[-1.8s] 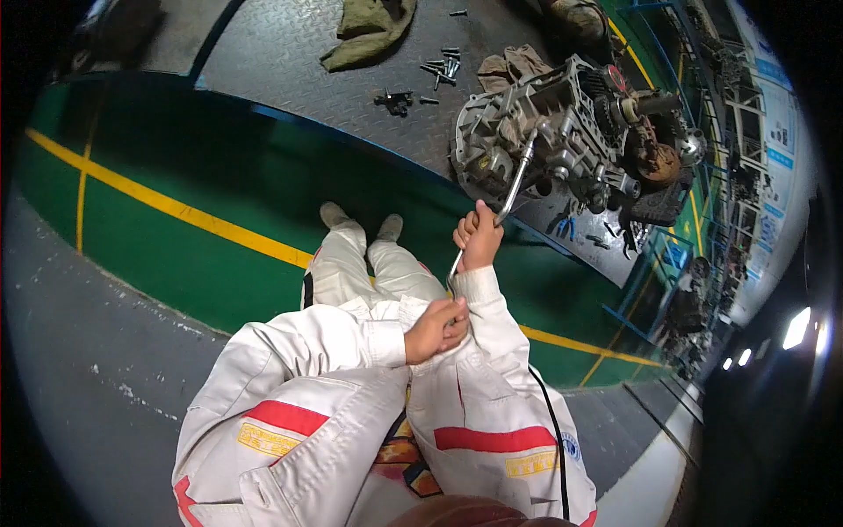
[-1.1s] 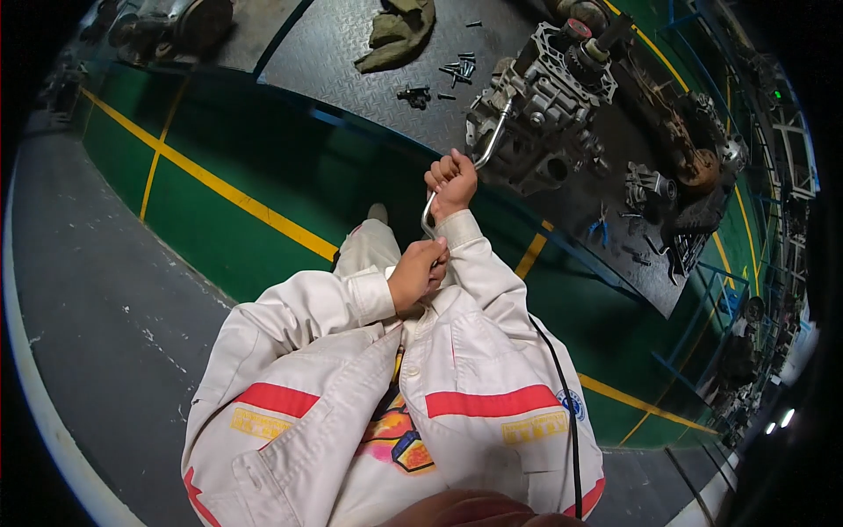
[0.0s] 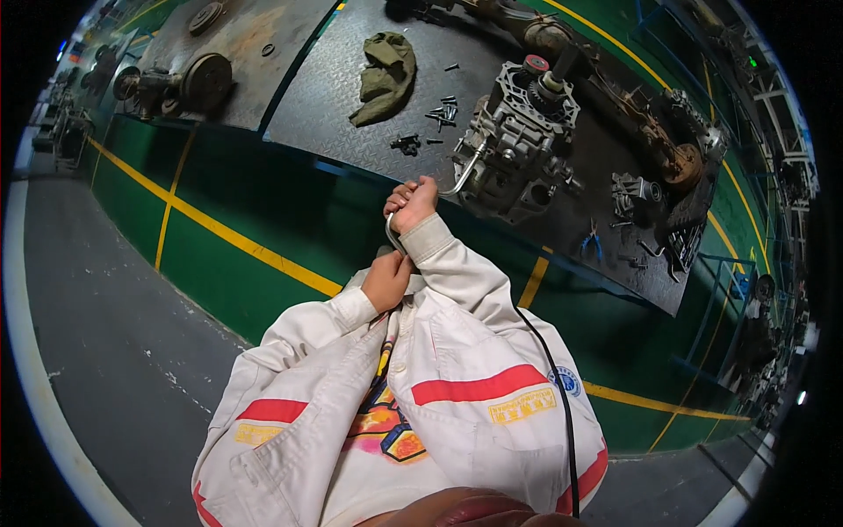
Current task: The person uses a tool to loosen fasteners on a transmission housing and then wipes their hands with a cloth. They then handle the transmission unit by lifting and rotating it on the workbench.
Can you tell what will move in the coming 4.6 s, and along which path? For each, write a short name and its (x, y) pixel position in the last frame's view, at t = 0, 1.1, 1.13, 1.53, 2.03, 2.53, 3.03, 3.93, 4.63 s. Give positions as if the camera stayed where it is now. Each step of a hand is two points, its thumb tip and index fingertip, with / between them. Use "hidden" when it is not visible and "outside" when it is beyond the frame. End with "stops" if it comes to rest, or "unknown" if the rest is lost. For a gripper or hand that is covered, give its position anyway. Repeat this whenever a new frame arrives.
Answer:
chrome speed handle socket wrench: (416, 202) (440, 220) (439, 220) (461, 212) (474, 211) (480, 224) (463, 227) (443, 227) (432, 220)
left hand: (411, 256)/(406, 268) (412, 246)/(409, 270) (414, 245)/(411, 270) (431, 246)/(422, 271) (447, 256)/(442, 276) (449, 261)/(450, 285) (424, 256)/(408, 272) (397, 255)/(396, 276) (387, 254)/(383, 270)
right hand: (419, 176)/(413, 188) (442, 175)/(449, 190) (444, 173)/(445, 187) (451, 201)/(448, 197) (471, 216)/(462, 190) (481, 230)/(463, 191) (469, 231)/(462, 226) (438, 199)/(442, 210) (431, 190)/(424, 201)

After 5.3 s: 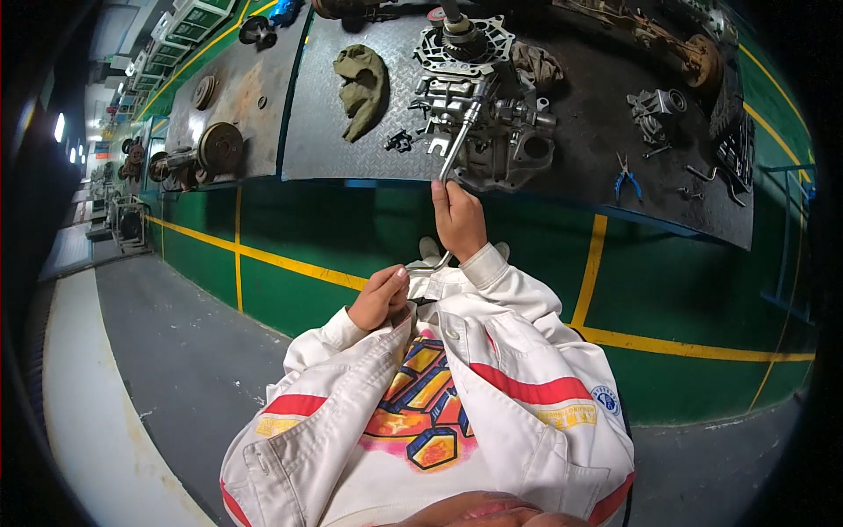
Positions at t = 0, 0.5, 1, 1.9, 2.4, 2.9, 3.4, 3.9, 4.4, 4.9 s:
chrome speed handle socket wrench: (449, 219) (456, 221) (482, 220) (461, 223) (371, 206) (307, 142) (320, 127) (311, 119) stops
olive green cloth: (364, 88) (364, 88) (364, 88) (364, 88) (364, 88) (364, 88) (364, 88) (366, 99) (325, 86) (331, 91)
left hand: (403, 270)/(398, 289) (413, 273)/(408, 295) (432, 276)/(426, 301) (414, 280)/(410, 298) (341, 258)/(343, 271) (307, 179)/(311, 191) (319, 157)/(325, 165) (314, 150)/(314, 144) (314, 89)/(332, 80) (239, 100)/(288, 74)
right hand: (435, 185)/(442, 200) (439, 182)/(449, 200) (447, 182)/(460, 202) (439, 185)/(444, 203) (396, 190)/(394, 186) (423, 115)/(426, 89) (380, 143)/(381, 126) (372, 115)/(369, 102) (312, 104)/(319, 86) (333, 59)/(343, 57)

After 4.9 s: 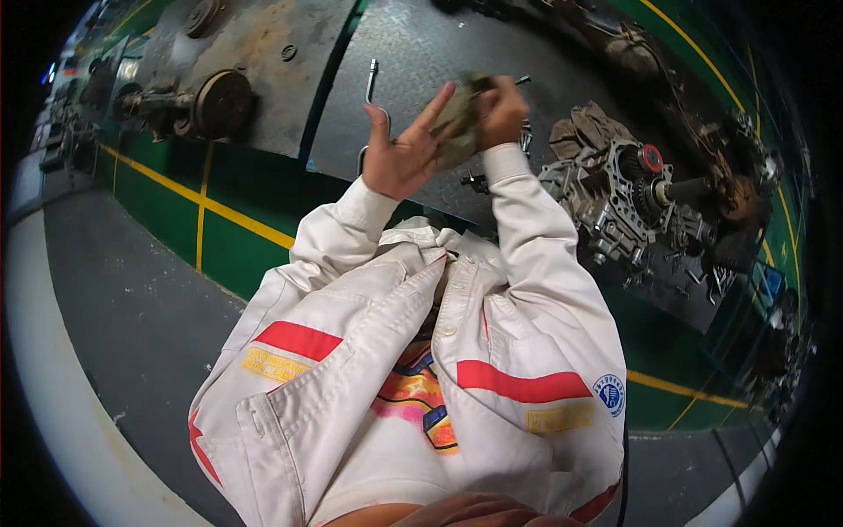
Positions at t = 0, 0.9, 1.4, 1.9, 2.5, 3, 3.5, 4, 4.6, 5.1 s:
olive green cloth: (461, 121) (422, 98) (426, 136) (465, 175) (427, 128) (420, 133) (423, 125) (515, 106) (463, 123) (449, 121)
left hand: (354, 105)/(446, 95) (372, 101)/(453, 92) (447, 200)/(452, 147) (443, 151)/(408, 41) (437, 102)/(397, 43) (279, 97)/(356, 34) (357, 104)/(417, 68) (425, 158)/(450, 112) (446, 115)/(464, 122) (453, 121)/(467, 117)
right hand: (485, 84)/(491, 83) (418, 129)/(425, 106) (453, 101)/(457, 102) (431, 154)/(423, 110) (433, 115)/(450, 89) (441, 129)/(456, 69) (430, 93)/(443, 67) (525, 102)/(536, 70) (446, 178)/(427, 128) (448, 178)/(443, 144)

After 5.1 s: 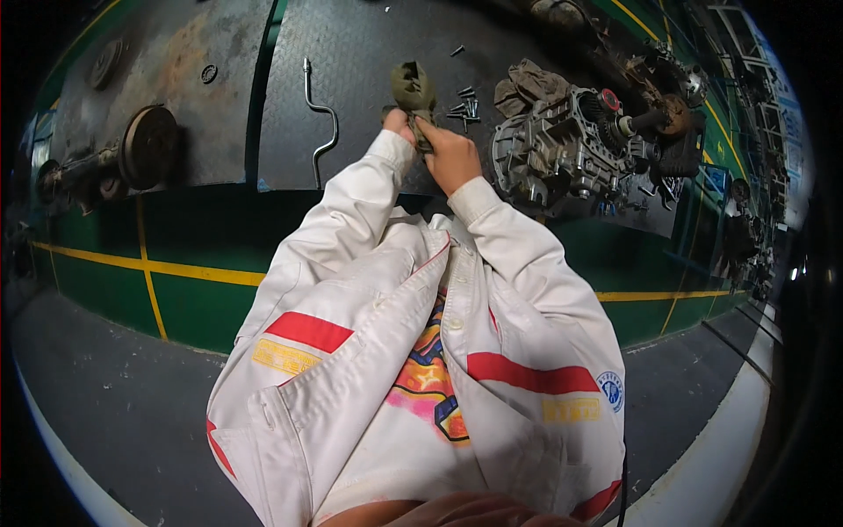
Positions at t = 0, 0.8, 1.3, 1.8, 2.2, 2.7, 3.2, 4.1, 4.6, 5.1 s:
olive green cloth: (412, 99) (352, 64) (471, 121) (511, 149) (366, 122) (406, 177) (441, 192) (454, 208) (441, 186) (424, 185)
left hand: (406, 100)/(420, 93) (327, 56)/(343, 45) (462, 111)/(498, 105) (472, 155)/(476, 135) (317, 132)/(337, 127) (373, 180)/(413, 168) (436, 202)/(456, 193) (450, 222)/(451, 200) (432, 205)/(434, 186) (417, 181)/(422, 193)
right hand: (431, 153)/(420, 120) (671, 195)/(641, 132) (655, 193)/(623, 154) (534, 243)/(524, 204) (431, 273)/(435, 235) (413, 239)/(397, 217) (441, 225)/(439, 197) (472, 234)/(474, 224) (453, 202)/(452, 179) (427, 200)/(435, 193)

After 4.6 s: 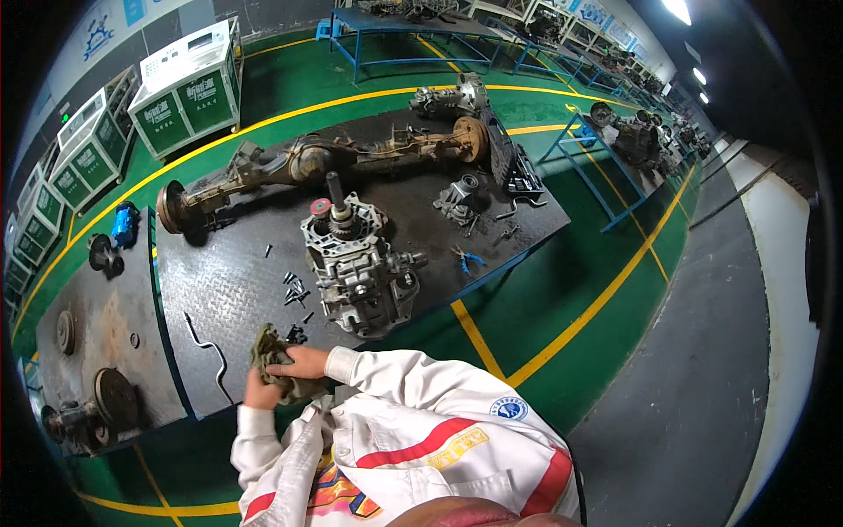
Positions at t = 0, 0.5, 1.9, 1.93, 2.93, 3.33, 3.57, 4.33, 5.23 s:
olive green cloth: (279, 361) (281, 365) (288, 311) (290, 311) (201, 330) stops
left hand: (277, 378)/(271, 364) (263, 367)/(276, 374) (318, 326)/(322, 322) (317, 325)/(321, 322) (320, 301)/(325, 292) (395, 332)/(407, 324) (390, 350)/(398, 333) (334, 296)/(322, 287) (385, 302)/(391, 308)
right hand: (275, 368)/(283, 352) (276, 377)/(282, 368) (328, 332)/(316, 311) (328, 332)/(318, 314) (435, 395)/(437, 391) (448, 430)/(448, 426) (466, 430)/(467, 428) (462, 366)/(458, 362) (401, 265)/(396, 261)

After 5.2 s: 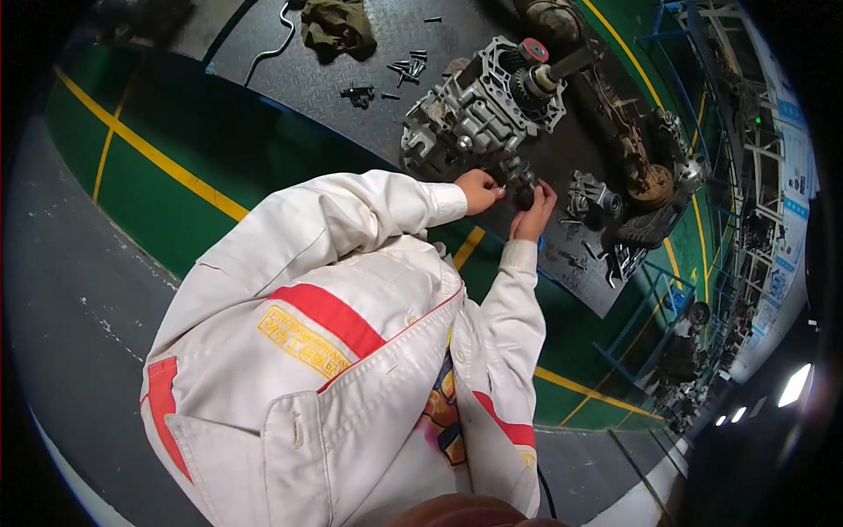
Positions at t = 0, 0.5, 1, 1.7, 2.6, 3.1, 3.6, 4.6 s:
left hand: (504, 191)/(499, 198) (506, 195)/(498, 196) (493, 187)/(490, 187) (442, 103)/(439, 82) (442, 132)/(454, 106) (433, 135)/(449, 110) (410, 121)/(415, 104) (355, 109)/(347, 89)
right hand: (541, 190)/(540, 183) (543, 190)/(541, 182) (555, 200)/(560, 188) (566, 232)/(563, 216) (540, 225)/(550, 222) (542, 218)/(550, 220) (518, 201)/(507, 183) (416, 183)/(429, 154)

